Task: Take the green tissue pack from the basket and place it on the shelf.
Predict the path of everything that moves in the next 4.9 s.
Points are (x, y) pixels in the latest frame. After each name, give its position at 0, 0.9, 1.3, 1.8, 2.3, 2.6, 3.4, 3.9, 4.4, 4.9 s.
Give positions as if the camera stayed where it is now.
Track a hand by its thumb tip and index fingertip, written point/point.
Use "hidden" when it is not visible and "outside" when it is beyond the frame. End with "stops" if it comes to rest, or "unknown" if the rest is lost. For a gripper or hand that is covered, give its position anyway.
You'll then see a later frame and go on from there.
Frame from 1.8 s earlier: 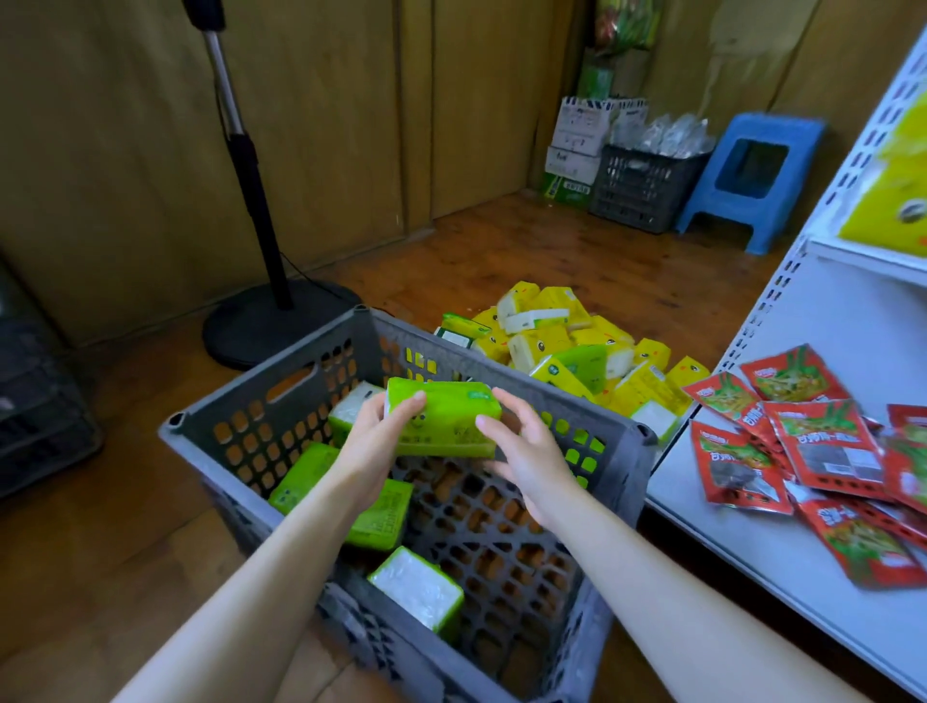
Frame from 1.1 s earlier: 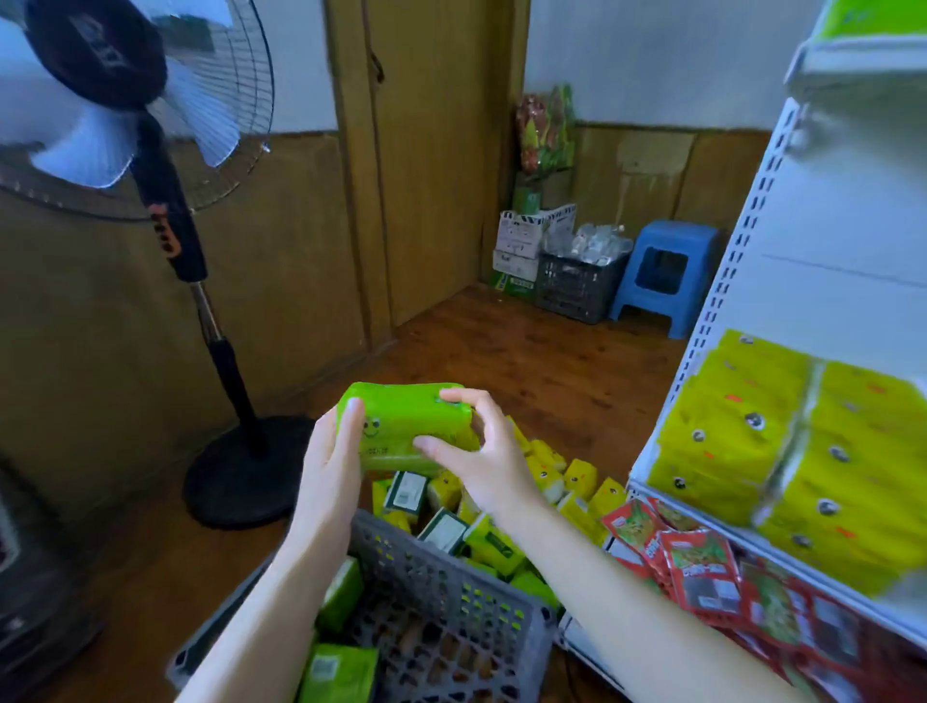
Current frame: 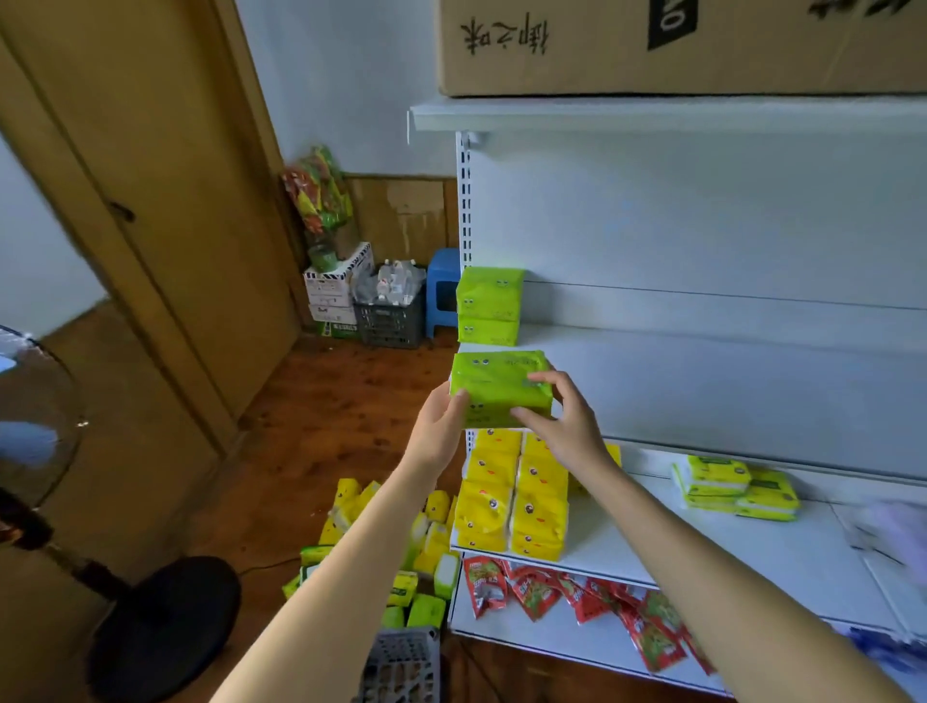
green tissue pack: (500, 387) (488, 343) (488, 340) (480, 349) stops
green tissue pack: outside outside outside outside outside outside outside outside (283, 668) (293, 522)
left hand: (472, 385)/(495, 393) (457, 348)/(460, 364) (457, 348)/(457, 366) (367, 403)/(366, 410) (229, 681)/(231, 681) outside outside outside (282, 678)/(237, 691) (267, 531)/(258, 536)
right hand: (511, 409)/(525, 380) (501, 370)/(506, 346) (507, 367)/(507, 344) (420, 384)/(409, 359) (314, 662)/(317, 631) outside outside (345, 700)/(364, 699) (293, 653)/(320, 637) (290, 520)/(318, 476)

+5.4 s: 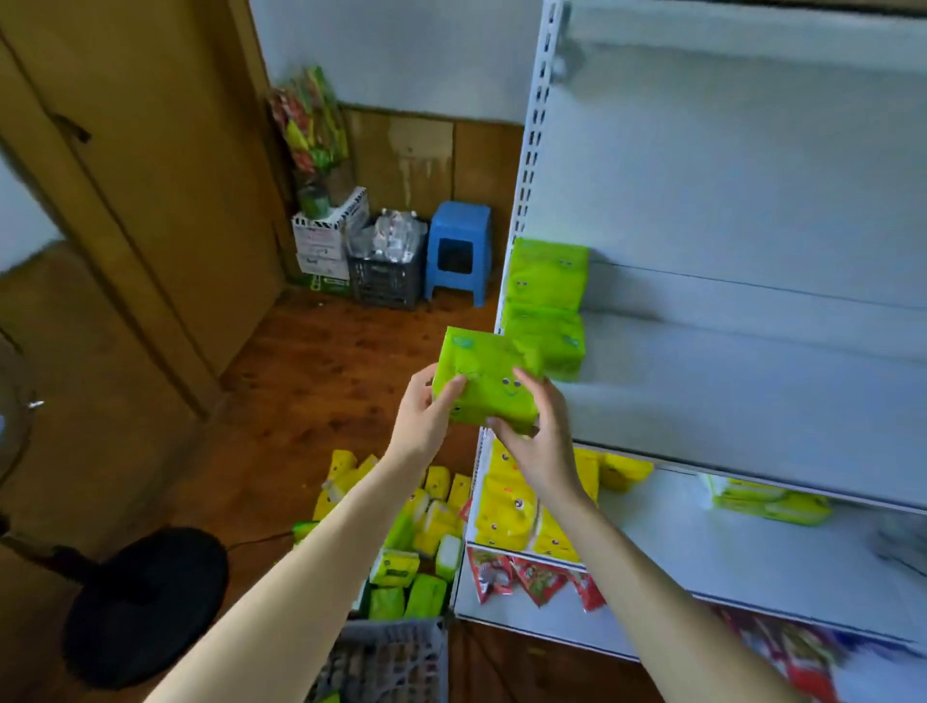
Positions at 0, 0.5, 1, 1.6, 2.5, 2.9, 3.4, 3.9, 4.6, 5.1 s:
green tissue pack: (488, 378) (554, 309) stops
green tissue pack: outside outside outside outside outside outside outside outside (267, 652) (273, 496)
left hand: (460, 378)/(455, 369) (538, 327)/(528, 299) (531, 396)/(500, 366) (370, 507)/(366, 513) outside outside outside/(306, 698) (336, 688)/(322, 684) (232, 646)/(225, 648) (219, 506)/(217, 474)
right hand: (487, 419)/(515, 365) (560, 333)/(575, 297) (559, 328)/(576, 295) (420, 508)/(414, 469) outside/(314, 701) outside/(337, 673) (342, 699)/(344, 689) (361, 686)/(377, 674) (260, 637)/(278, 612) (281, 513)/(301, 474)

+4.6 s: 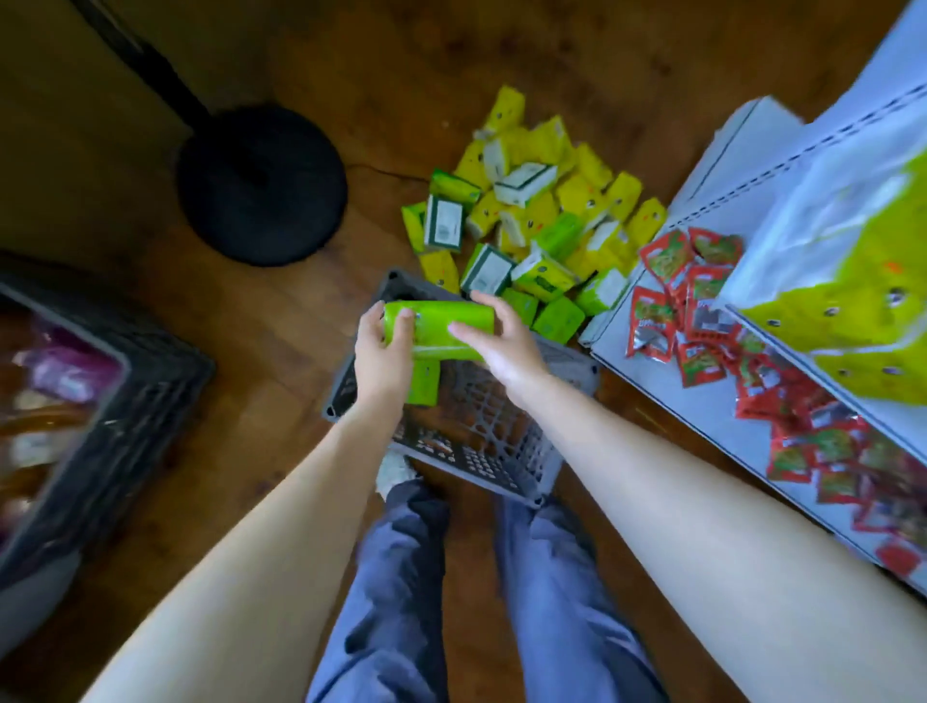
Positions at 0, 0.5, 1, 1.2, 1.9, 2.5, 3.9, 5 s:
green tissue pack: (439, 329) outside hidden outside outside outside stops
green tissue pack: (423, 381) (423, 381) hidden hidden hidden hidden (417, 369) (441, 314)

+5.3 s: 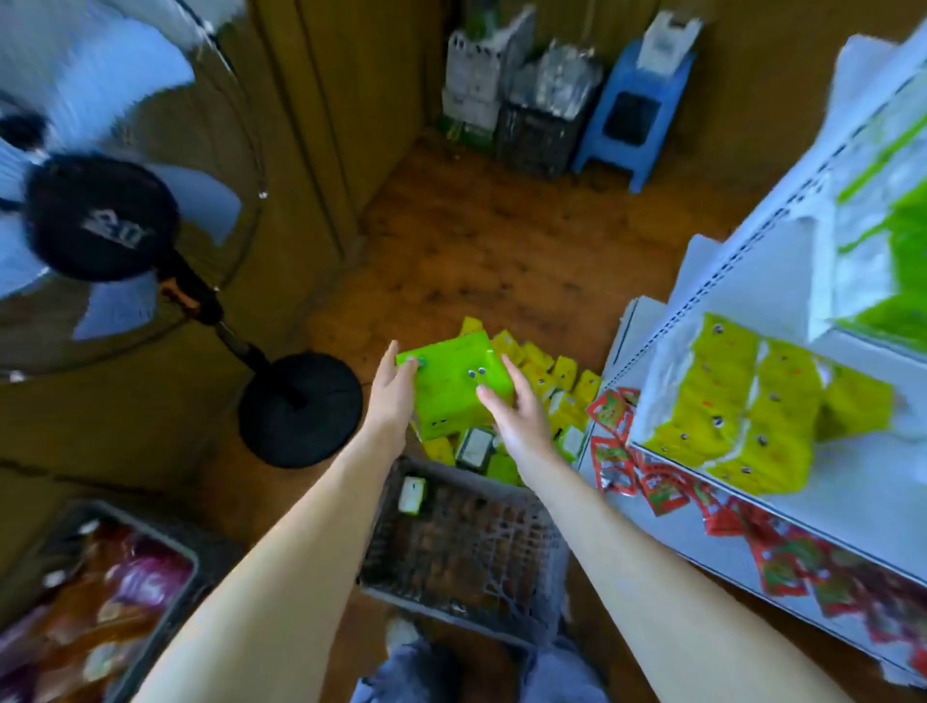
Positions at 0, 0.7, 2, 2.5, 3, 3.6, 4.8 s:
green tissue pack: (455, 384) outside outside stops
green tissue pack: (413, 496) (413, 496) (413, 496) (413, 496) (413, 496) (410, 483) (456, 412)
left hand: (411, 357)/(394, 340) outside/(913, 104) (718, 226)/(674, 210) (354, 420)/(347, 410) (408, 494)/(395, 479) (412, 502)/(410, 481) (418, 404)/(397, 382)
right hand: (470, 385)/(494, 354) outside (882, 271)/(920, 191) (445, 462)/(455, 416) (438, 508)/(442, 483) (449, 515)/(451, 495) (482, 408)/(488, 374)

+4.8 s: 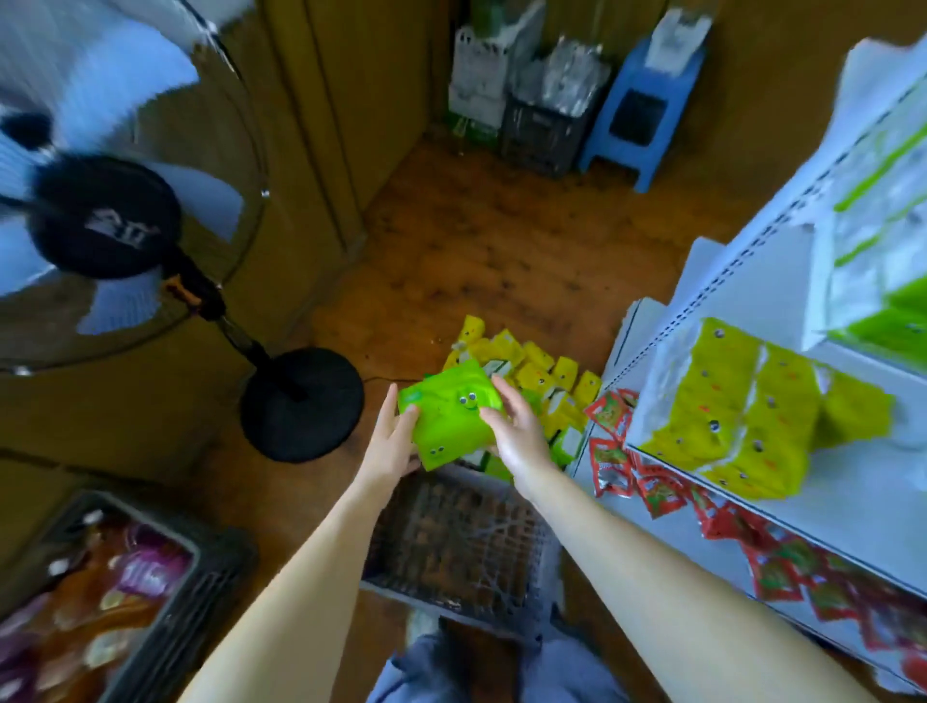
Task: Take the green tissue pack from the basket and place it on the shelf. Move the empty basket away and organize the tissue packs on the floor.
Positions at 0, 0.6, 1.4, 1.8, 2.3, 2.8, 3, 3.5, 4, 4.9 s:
green tissue pack: (452, 412) (774, 155) outside outside outside outside outside outside hidden hidden
gray plastic basket: (461, 548) (461, 548) (461, 548) (461, 548) (461, 548) (461, 548) (461, 548) (461, 548) (461, 548) (462, 529)
left hand: (415, 403)/(395, 381) (689, 116)/(647, 57) outside outside outside outside outside outside/(914, 138) (380, 437)/(371, 404) (393, 517)/(387, 488)
right hand: (478, 408)/(484, 374) (809, 182)/(849, 115) outside outside outside outside outside outside (500, 457)/(518, 404) (516, 562)/(535, 541)

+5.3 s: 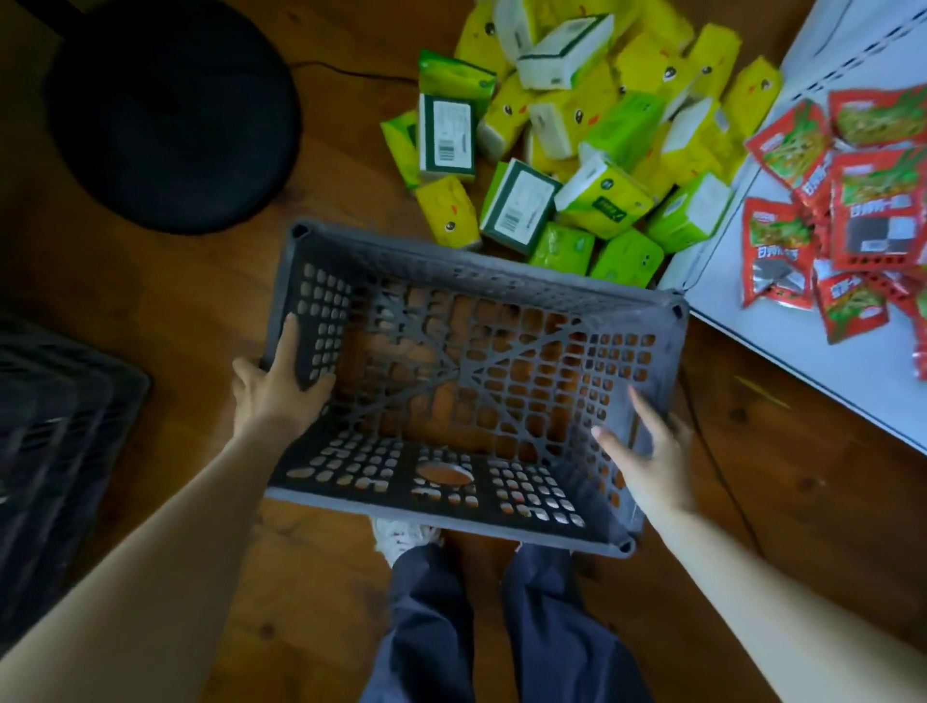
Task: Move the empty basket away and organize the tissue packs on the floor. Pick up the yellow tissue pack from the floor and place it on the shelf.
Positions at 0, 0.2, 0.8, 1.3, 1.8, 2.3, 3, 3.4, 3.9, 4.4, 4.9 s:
gray plastic basket: (466, 386) (405, 400) (301, 373) (203, 411) (157, 449) (157, 449) (157, 449) hidden hidden hidden hidden
yellow tissue pack: (698, 141) (698, 141) (698, 141) (698, 141) (698, 141) (698, 141) (698, 141) (698, 141) (708, 142) (700, 124) (686, 77)
left hand: (327, 367)/(287, 308) (249, 418)/(183, 359) (115, 507)/(36, 486) (61, 551)/outside (210, 428)/(169, 385) (404, 312)/(366, 255) (538, 167)/(525, 127) (634, 153)/(625, 114) (633, 161)/(626, 121) (641, 150)/(631, 107) (680, 135)/(679, 40)
right hand: (593, 427)/(627, 382) (518, 398)/(545, 346) (292, 286)/(305, 231) (183, 303)/(183, 246) (384, 367)/(405, 303) (557, 311)/(579, 253) (664, 191)/(692, 154) (664, 173)/(680, 125) (660, 184)/(677, 140) (670, 160)/(707, 115) (694, 129)/(716, 75)

